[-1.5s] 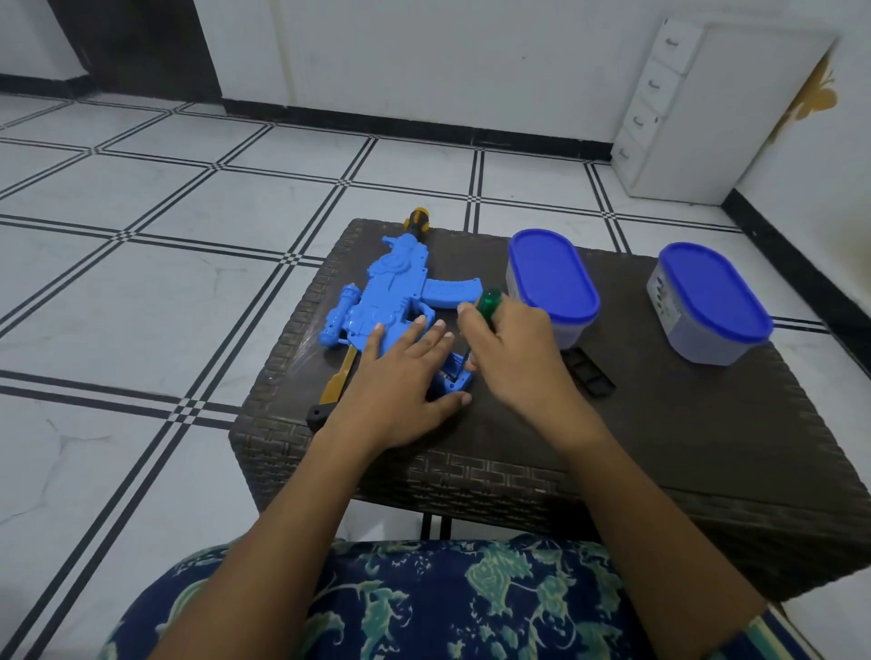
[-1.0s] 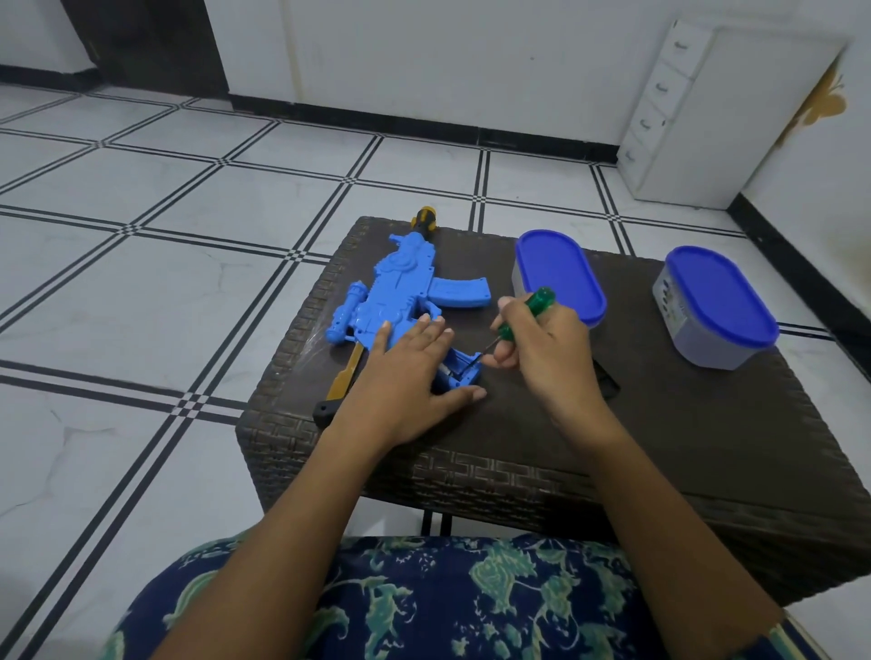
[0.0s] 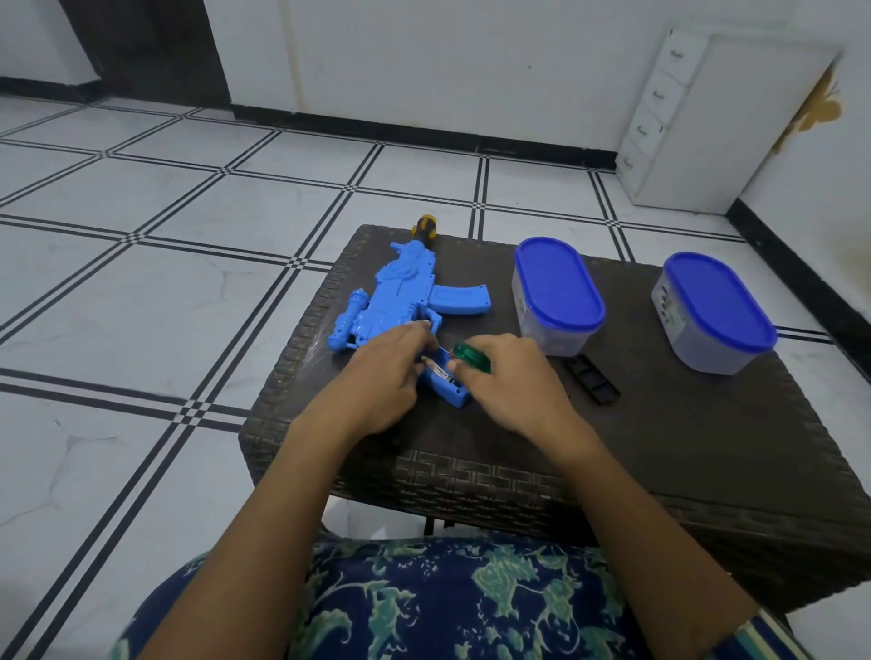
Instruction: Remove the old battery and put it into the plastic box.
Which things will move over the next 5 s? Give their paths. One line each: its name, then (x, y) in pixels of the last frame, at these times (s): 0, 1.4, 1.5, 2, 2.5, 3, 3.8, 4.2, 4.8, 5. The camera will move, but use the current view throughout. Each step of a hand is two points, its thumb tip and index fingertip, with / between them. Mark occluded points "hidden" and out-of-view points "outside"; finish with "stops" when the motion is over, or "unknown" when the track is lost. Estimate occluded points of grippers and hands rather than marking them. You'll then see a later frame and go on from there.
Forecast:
blue toy gun: (399, 301) (398, 296) (399, 296) (399, 301) (435, 247) (415, 275) (420, 304) stops
green-handled screwdriver: (487, 365) (553, 343) (520, 357) (472, 351) (475, 357) (480, 352) (458, 359) (454, 351) (485, 335) (579, 307)
copper and white battery: (437, 367) hidden hidden (567, 374) stops
copper and white battery: hidden hidden hidden hidden hidden (436, 363) hidden hidden (461, 376) (525, 342)
left hand: (420, 365)/(436, 354) (454, 404)/(437, 314) (445, 406)/(436, 322) (404, 371)/(356, 342) (389, 335)/(379, 285) (394, 348)/(368, 298) (400, 368)/(376, 326) stops
right hand: (451, 360)/(459, 369) (513, 320)/(545, 357) (469, 342)/(498, 365) (423, 389)/(468, 358) (418, 384)/(470, 371) (436, 351)/(457, 349) (440, 370)/(429, 361) (432, 361)/(437, 363) (443, 357)/(459, 340) (513, 311)/(546, 327)

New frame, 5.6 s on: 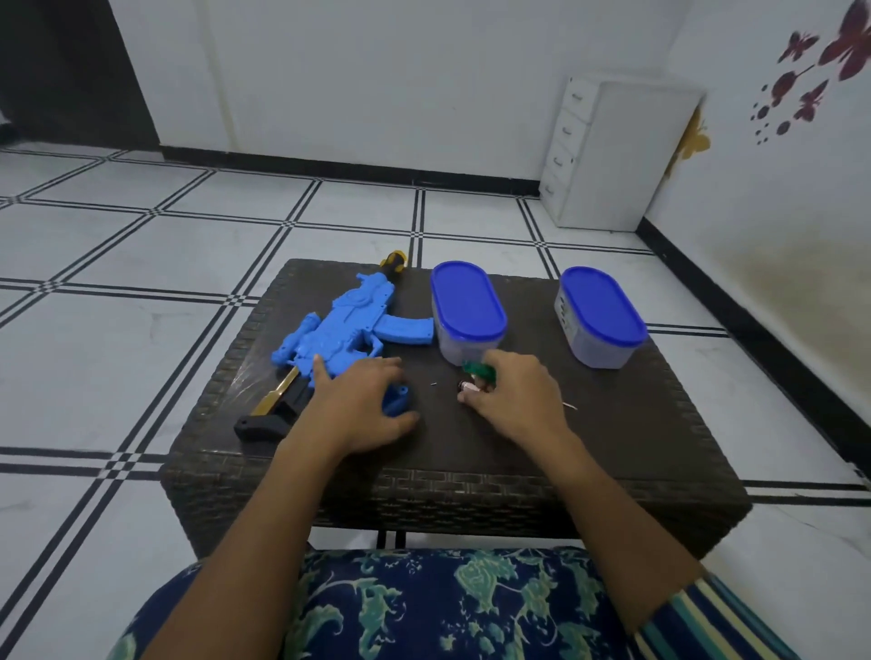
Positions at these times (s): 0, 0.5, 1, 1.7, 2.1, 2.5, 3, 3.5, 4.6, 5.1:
green-handled screwdriver: (491, 377) (561, 379) (579, 394) (591, 409) stops
copper and white battery: (481, 381) (481, 381) (481, 381) (481, 381) (481, 381) (481, 381) (481, 381) hidden (468, 394) (477, 392)
copper and white battery: (492, 379) (492, 379) (492, 379) (492, 379) (492, 379) (492, 379) (492, 379) hidden (476, 390) (548, 351)
copper and white battery: (470, 389) (472, 396) (472, 396) (472, 396) (472, 396) (472, 396) (472, 396) hidden (468, 419) (514, 366)
blue oval lid: (603, 305) (603, 305) (603, 305) (611, 304) (630, 303) (508, 273) (462, 295) stops
left hand: (420, 412)/(410, 380) (468, 404)/(461, 381) (523, 386)/(519, 372) (619, 343)/(608, 338) (639, 335)/(610, 321) (484, 247)/(467, 259) (407, 306)/(413, 316) (472, 381)/(466, 386) (459, 421)/(447, 421) (483, 422)/(471, 426)
right hand: (459, 385)/(478, 365) (546, 382)/(557, 384) (576, 391)/(597, 402) (590, 356)/(626, 339) (578, 359)/(627, 343) (577, 371)/(639, 327) (566, 341)/(620, 297) (478, 365)/(485, 368) (475, 399)/(465, 387) (478, 397)/(478, 390)

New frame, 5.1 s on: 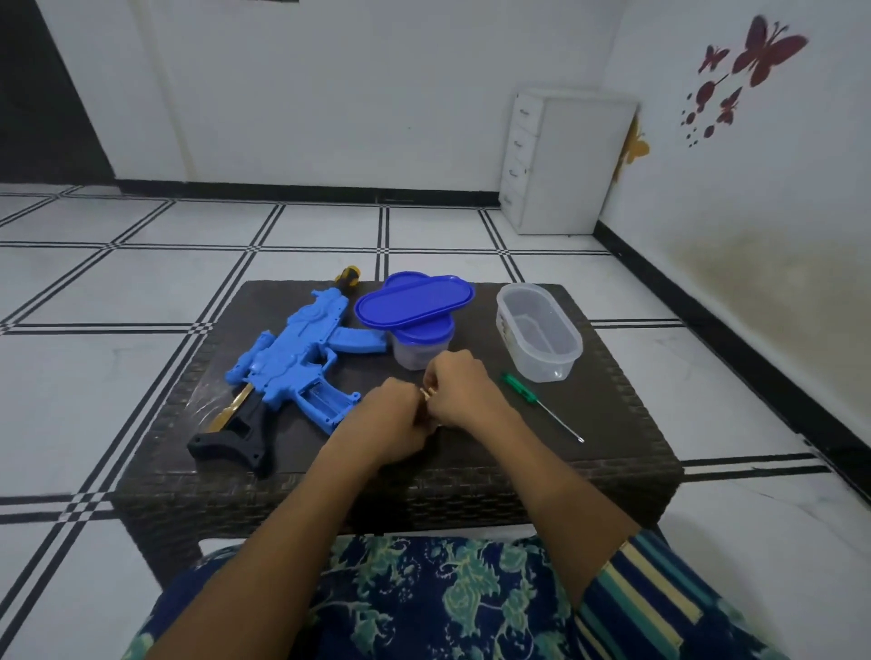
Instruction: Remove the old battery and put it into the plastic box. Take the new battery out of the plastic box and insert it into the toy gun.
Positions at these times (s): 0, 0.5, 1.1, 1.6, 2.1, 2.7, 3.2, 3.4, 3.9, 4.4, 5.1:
copper and white battery: (427, 393) (547, 301) hidden hidden hidden hidden hidden hidden hidden hidden hidden
copper and white battery: (491, 349) (553, 307) hidden hidden hidden hidden hidden hidden hidden hidden hidden
copper and white battery: (458, 364) (496, 312) (530, 334) (513, 321) (513, 321) hidden hidden hidden hidden hidden hidden
blue oval lid: (414, 301) (414, 301) (414, 301) (414, 301) (450, 285) (525, 305) (520, 312) (520, 305) (525, 319) (520, 321) (533, 298)
clear plastic box: (538, 332) (538, 332) (538, 332) (527, 328) (522, 326) (523, 347) (520, 354) (518, 346) (510, 362) (506, 364) (518, 344)
clear plastic box: (419, 344) (419, 344) (419, 344) (419, 344) (419, 344) (419, 344) (419, 344) (419, 344) hidden hidden (406, 360)
left hand: (432, 421)/(420, 425) (505, 318)/(501, 332) (543, 320)/(529, 323) (446, 346)/(416, 286) (406, 304)/(400, 299) (514, 317)/(499, 346) (504, 331)/(489, 332) (500, 327)/(491, 308) (532, 296)/(520, 273) (523, 293)/(512, 289) (405, 258)/(388, 280)
right hand: (428, 398)/(428, 392) (548, 305)/(551, 298) (563, 308)/(555, 311) (554, 337)/(549, 346) (562, 305)/(562, 306) (559, 322)/(552, 348) (552, 327)/(548, 343) (547, 327)/(544, 320) (553, 328)/(551, 319) (556, 322)/(548, 322) (549, 303)/(560, 295)

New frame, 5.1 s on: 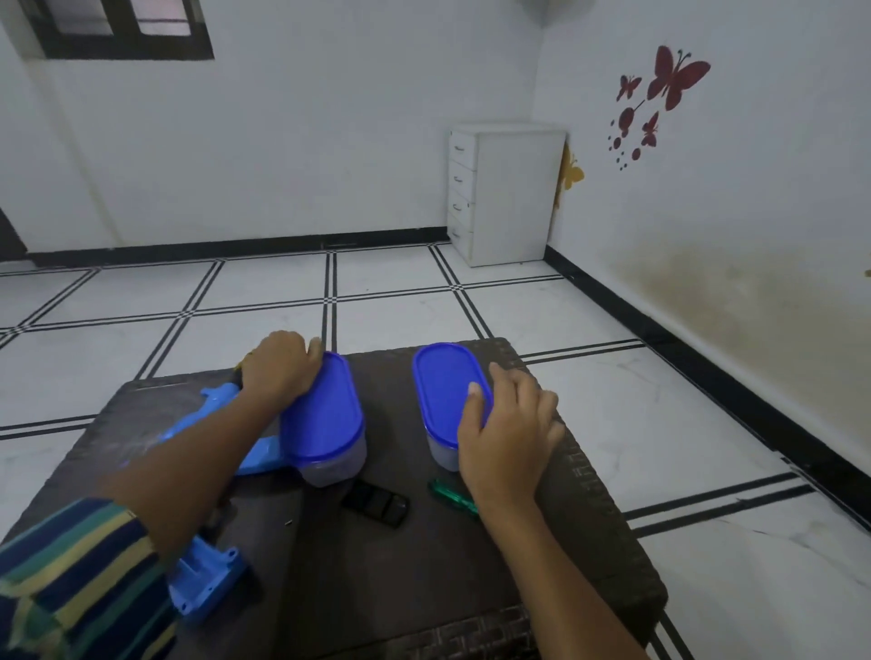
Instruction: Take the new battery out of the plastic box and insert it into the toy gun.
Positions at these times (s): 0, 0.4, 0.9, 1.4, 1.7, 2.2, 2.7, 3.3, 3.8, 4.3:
blue toy gun: (204, 422) (204, 422) (204, 422) (204, 422) (204, 422) (204, 422) (204, 422) (204, 422) (204, 422) (76, 522)
blue oval lid: (321, 408) (318, 413) (327, 403) (320, 390) (312, 374) (448, 365) (448, 393) stops
clear plastic box: (331, 455) (330, 458) (338, 444) (344, 420) (331, 438) (332, 416) stops
red battery: hidden hidden hidden hidden hidden (350, 440) hidden hidden (246, 450) (230, 546)
left hand: (313, 336)/(297, 363) (318, 337)/(306, 358) (329, 315)/(318, 338) (302, 300)/(313, 320) (258, 297)/(275, 318) (331, 394)/(329, 401) (347, 439)/(366, 434) (359, 419)/(358, 417) (220, 440)/(227, 454) (73, 531)/(88, 531)
right hand: (478, 385)/(492, 370) (289, 487)/(375, 386) (297, 476)/(357, 403) (303, 477)/(348, 425) (318, 517)/(376, 371) (450, 398)/(445, 353) (403, 454)/(433, 384) (392, 408)/(410, 369) (232, 478)/(247, 437) (202, 553)/(213, 531)

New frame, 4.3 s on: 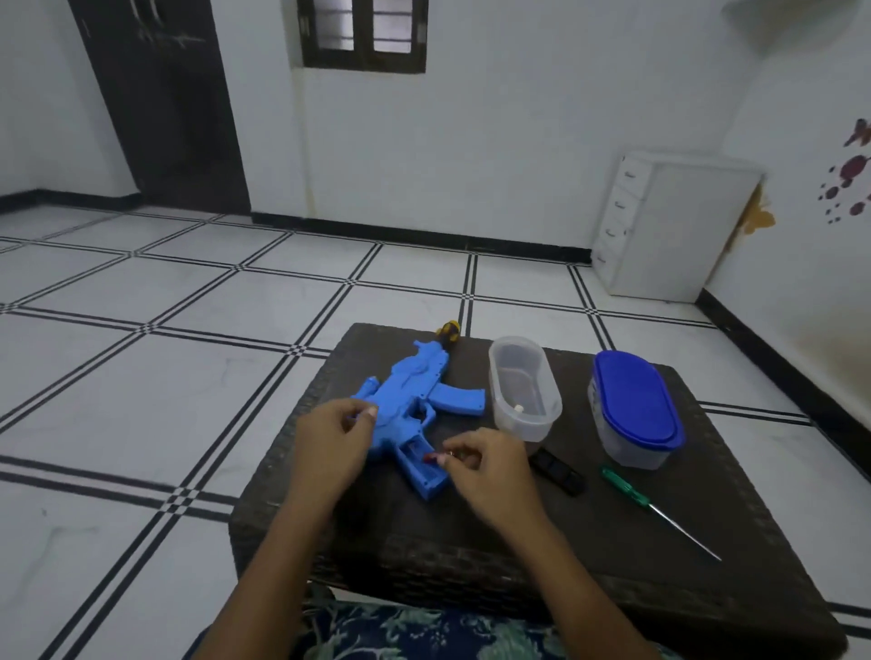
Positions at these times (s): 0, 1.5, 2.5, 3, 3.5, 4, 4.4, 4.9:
red battery: (438, 457) (418, 463) (414, 459) hidden hidden hidden hidden hidden
white battery: (519, 410) (519, 410) (519, 410) hidden hidden hidden (490, 365) (467, 417)
left hand: (373, 405)/(377, 409) (378, 449)/(396, 417) (379, 454)/(398, 421) (381, 444)/(398, 423) (395, 431)/(405, 416) (391, 428)/(403, 413) (438, 398)/(441, 384) (466, 431)/(467, 413)
right hand: (438, 451)/(442, 440) (428, 468)/(421, 438) (409, 448)/(421, 444) (451, 419)/(460, 415) (513, 393)/(522, 375) (511, 388)/(521, 384) (505, 351)/(502, 350) (468, 412)/(460, 416)

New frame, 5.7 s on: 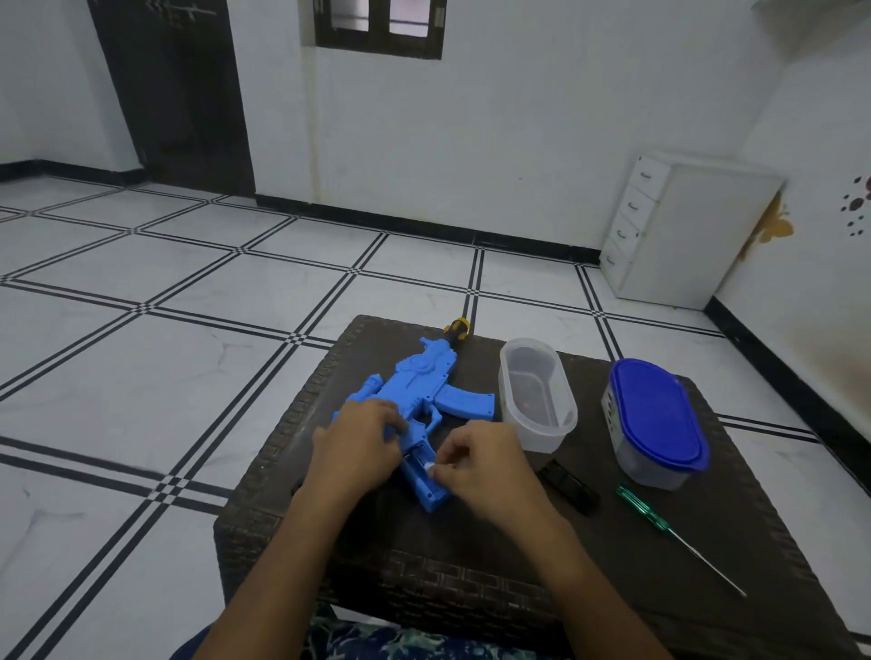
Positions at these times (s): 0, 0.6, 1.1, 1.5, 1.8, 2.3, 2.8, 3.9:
white battery: hidden hidden hidden hidden hidden (529, 385) (432, 406) (421, 459)
left hand: (393, 435)/(410, 429) (389, 437)/(409, 424) (388, 440)/(409, 424) (397, 436)/(418, 430) (398, 441)/(418, 431) (407, 437)/(419, 429) (432, 421)/(432, 417) (373, 435)/(404, 421)
right hand: (429, 462)/(436, 465) (436, 474)/(425, 453) (441, 463)/(435, 454) (528, 387)/(525, 375) (523, 398)/(503, 385) (518, 404)/(532, 393) (432, 394)/(424, 436) (406, 462)/(402, 445)

